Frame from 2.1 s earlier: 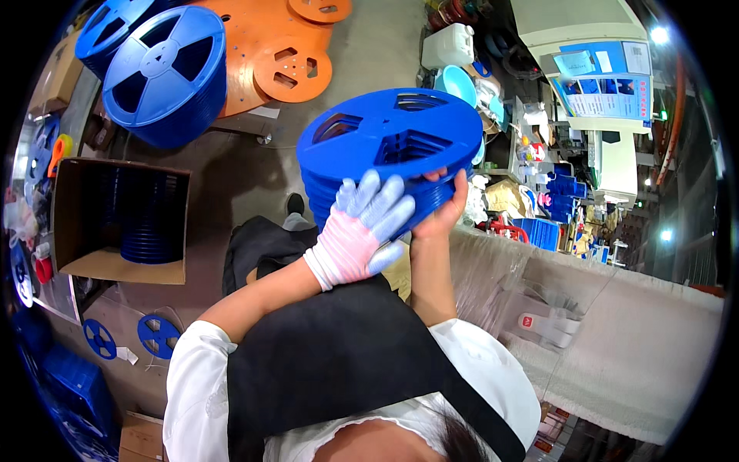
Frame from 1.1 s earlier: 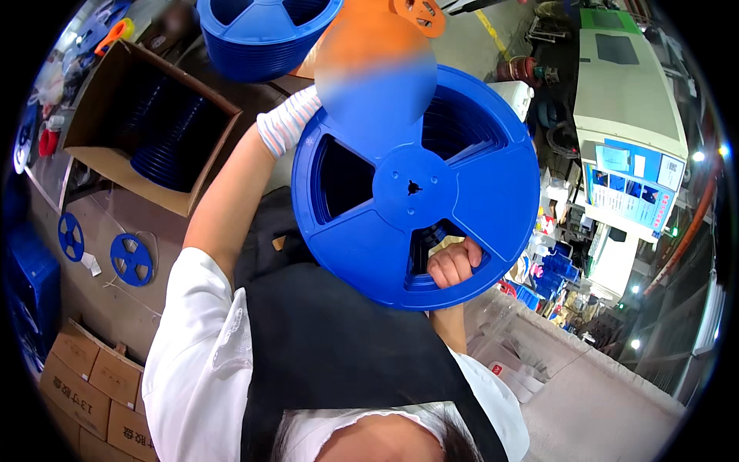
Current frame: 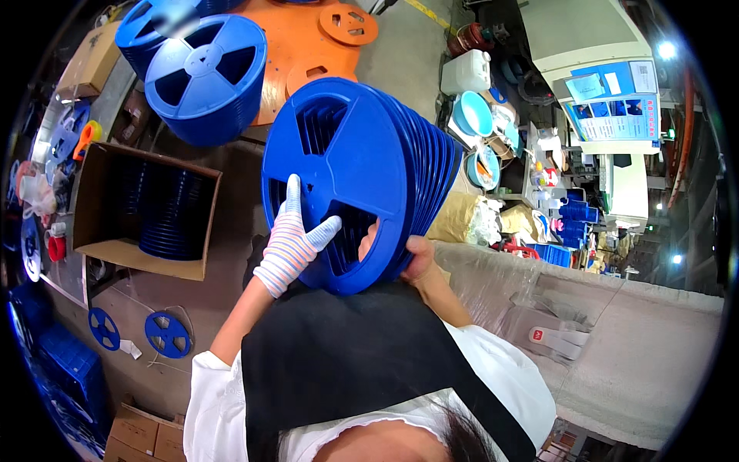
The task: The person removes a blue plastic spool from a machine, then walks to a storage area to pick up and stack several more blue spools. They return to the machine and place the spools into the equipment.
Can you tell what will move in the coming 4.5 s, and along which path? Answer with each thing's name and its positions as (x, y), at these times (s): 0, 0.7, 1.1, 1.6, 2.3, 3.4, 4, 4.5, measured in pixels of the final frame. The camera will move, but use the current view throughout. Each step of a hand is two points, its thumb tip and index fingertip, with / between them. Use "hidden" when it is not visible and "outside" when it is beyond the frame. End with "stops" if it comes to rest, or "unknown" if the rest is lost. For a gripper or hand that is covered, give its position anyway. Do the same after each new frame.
stack of blue plastic spool discs: (372, 185) (350, 189) (331, 203) (323, 211) (343, 222) (366, 366) (403, 348) (393, 249)
blue plastic spool disc: (329, 185) (235, 187) (192, 242) (194, 253) (220, 235) (437, 291) hidden hidden
left hand: (334, 224)/(291, 175) (251, 221)/(197, 190) (216, 266)/(165, 247) (220, 277)/(170, 256) (237, 275)/(200, 235) (437, 294)/(434, 306) (393, 255)/(390, 258) (256, 171)/(267, 162)
right hand: (412, 240)/(377, 229) (392, 238)/(368, 216) (399, 211)/(377, 197) (391, 214)/(368, 202) (401, 232)/(381, 221) (351, 406)/(354, 389) (389, 398)/(389, 378) (447, 338)/(433, 324)

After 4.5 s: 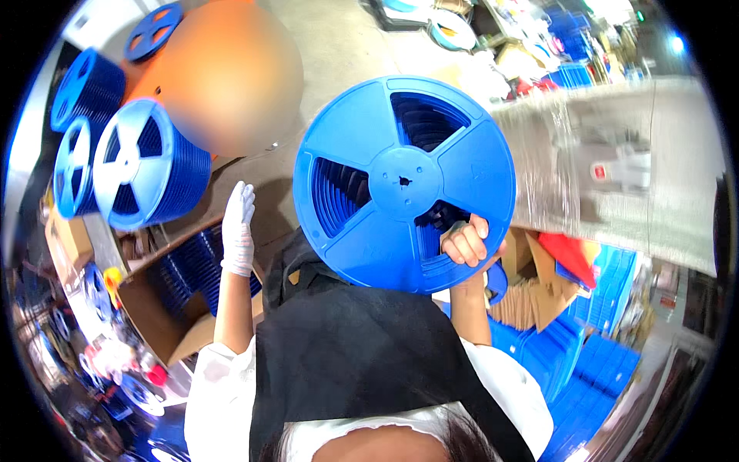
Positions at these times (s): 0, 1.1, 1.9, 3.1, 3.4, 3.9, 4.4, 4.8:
stack of blue plastic spool discs: (404, 182) (351, 164) (324, 177) (351, 109) (367, 9) outside outside hidden
left hand: (240, 204)/(244, 186) (250, 225)/(248, 232) (269, 275)/(252, 266) (319, 155)/(309, 143) (287, 67)/(275, 66) (275, 6)/(273, 3) outside outside
right hand: (509, 243)/(488, 235) (469, 135)/(443, 148) (437, 132)/(413, 144) (368, 121)/(353, 118) (381, 17)/(369, 17) outside outside unknown

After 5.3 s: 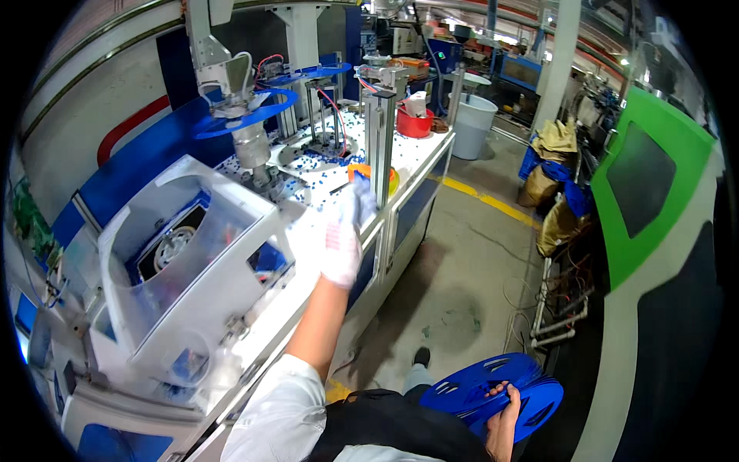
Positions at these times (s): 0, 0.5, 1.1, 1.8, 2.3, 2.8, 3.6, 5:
stack of blue plastic spool discs: (494, 395) (487, 238) (470, 201) (473, 213) (480, 239) (459, 288) (482, 309) (434, 284)
blue plastic spool disc: (312, 73) (326, 73) (319, 65) (278, 76) (194, 112) (403, 271) (443, 318) hidden
left hand: (348, 201)/(356, 186) (291, 74)/(294, 85) (294, 49)/(294, 54) (173, 154)/(156, 140) (173, 226)/(136, 223) (403, 314)/(402, 285) (458, 346)/(465, 327) (180, 314)/(171, 283)
right hand: (511, 383)/(505, 382) (502, 238)/(497, 238) (484, 198)/(480, 199) (480, 207)/(477, 209) (484, 229)/(480, 232) (472, 270)/(465, 274) (490, 298)/(480, 300) (443, 276)/(438, 278)

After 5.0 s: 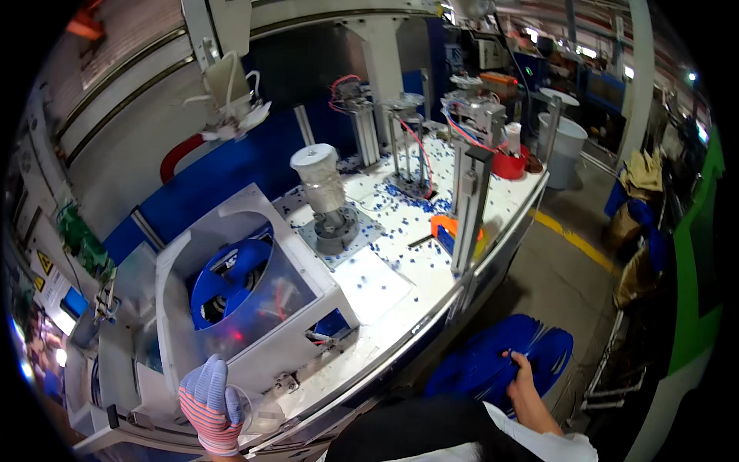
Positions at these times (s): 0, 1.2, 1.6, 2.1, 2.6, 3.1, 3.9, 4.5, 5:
stack of blue plastic spool discs: (502, 360) (518, 364) (515, 365) (514, 364) (511, 363) (507, 361) (497, 359) (499, 359) (490, 354)
left hand: (228, 391)/(220, 365) (235, 375)/(230, 350) (237, 382)/(230, 358) (240, 395)/(235, 370) (241, 408)/(232, 385) (234, 397)/(226, 373) (243, 288)/(231, 281) (253, 288)/(230, 276) (250, 285)/(230, 270)

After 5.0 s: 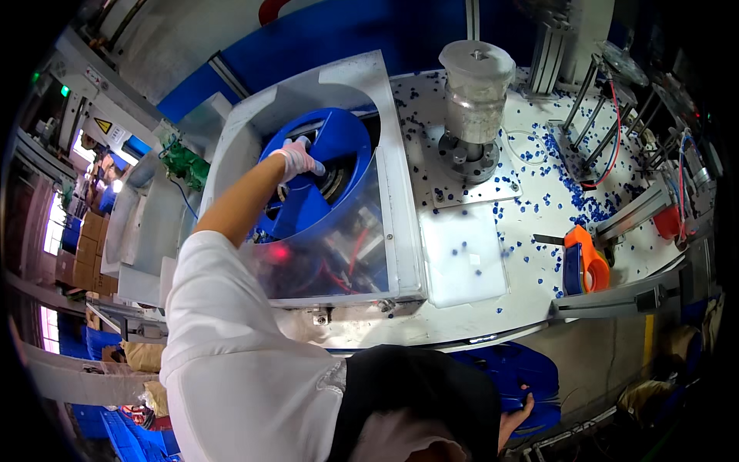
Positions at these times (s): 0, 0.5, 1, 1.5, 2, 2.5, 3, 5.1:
stack of blue plastic spool discs: (510, 383) (515, 382) (539, 395) (536, 437) (419, 454) (259, 437) (183, 402) (106, 311)
blue plastic spool disc: (309, 173) (278, 126) (135, 202) (514, 421) (370, 440) (253, 448) (195, 436) hidden
left hand: (327, 171)/(311, 142) (276, 124)/(264, 96) (103, 267)/(90, 166) (497, 430)/(513, 406) outside/(380, 434) (269, 457)/(264, 445) (201, 449)/(201, 448) (129, 350)/(130, 351)
right hand: (532, 394)/(527, 387) (532, 388)/(527, 380) (557, 394)/(555, 388) (532, 430)/(526, 424) (386, 446)/(382, 444) (252, 438)/(256, 439) (182, 412)/(185, 412) (102, 306)/(105, 307)

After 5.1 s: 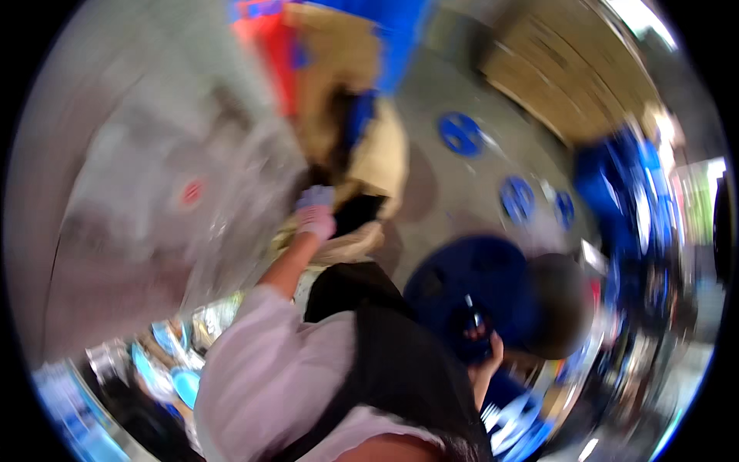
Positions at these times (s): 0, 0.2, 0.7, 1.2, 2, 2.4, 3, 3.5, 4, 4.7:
stack of blue plastic spool discs: (473, 298) (514, 277) (560, 282) (576, 284) (582, 290) (572, 292) (566, 299) (566, 301) (563, 300) (572, 299)
blue plastic spool disc: hidden hidden hidden hidden (591, 254) (590, 245) (593, 248) (605, 220) (602, 222) (579, 245)
left hand: (321, 222)/(318, 207) (358, 205)/(357, 180) (517, 203)/(524, 191) (571, 235)/(575, 235) (592, 252)/(581, 263) (592, 232)/(583, 254) (596, 235)/(587, 256) (608, 212)/(597, 230) (605, 217)/(592, 230) (575, 246)/(574, 250)
right hand: (494, 331)/(484, 320) (529, 312)/(520, 295) (561, 335)/(561, 322) (578, 325)/(575, 316) (586, 295)/(577, 294) (578, 312)/(571, 308) (577, 326)/(567, 322) (574, 335)/(569, 329) (575, 335)/(570, 328) (579, 327)/(574, 319)

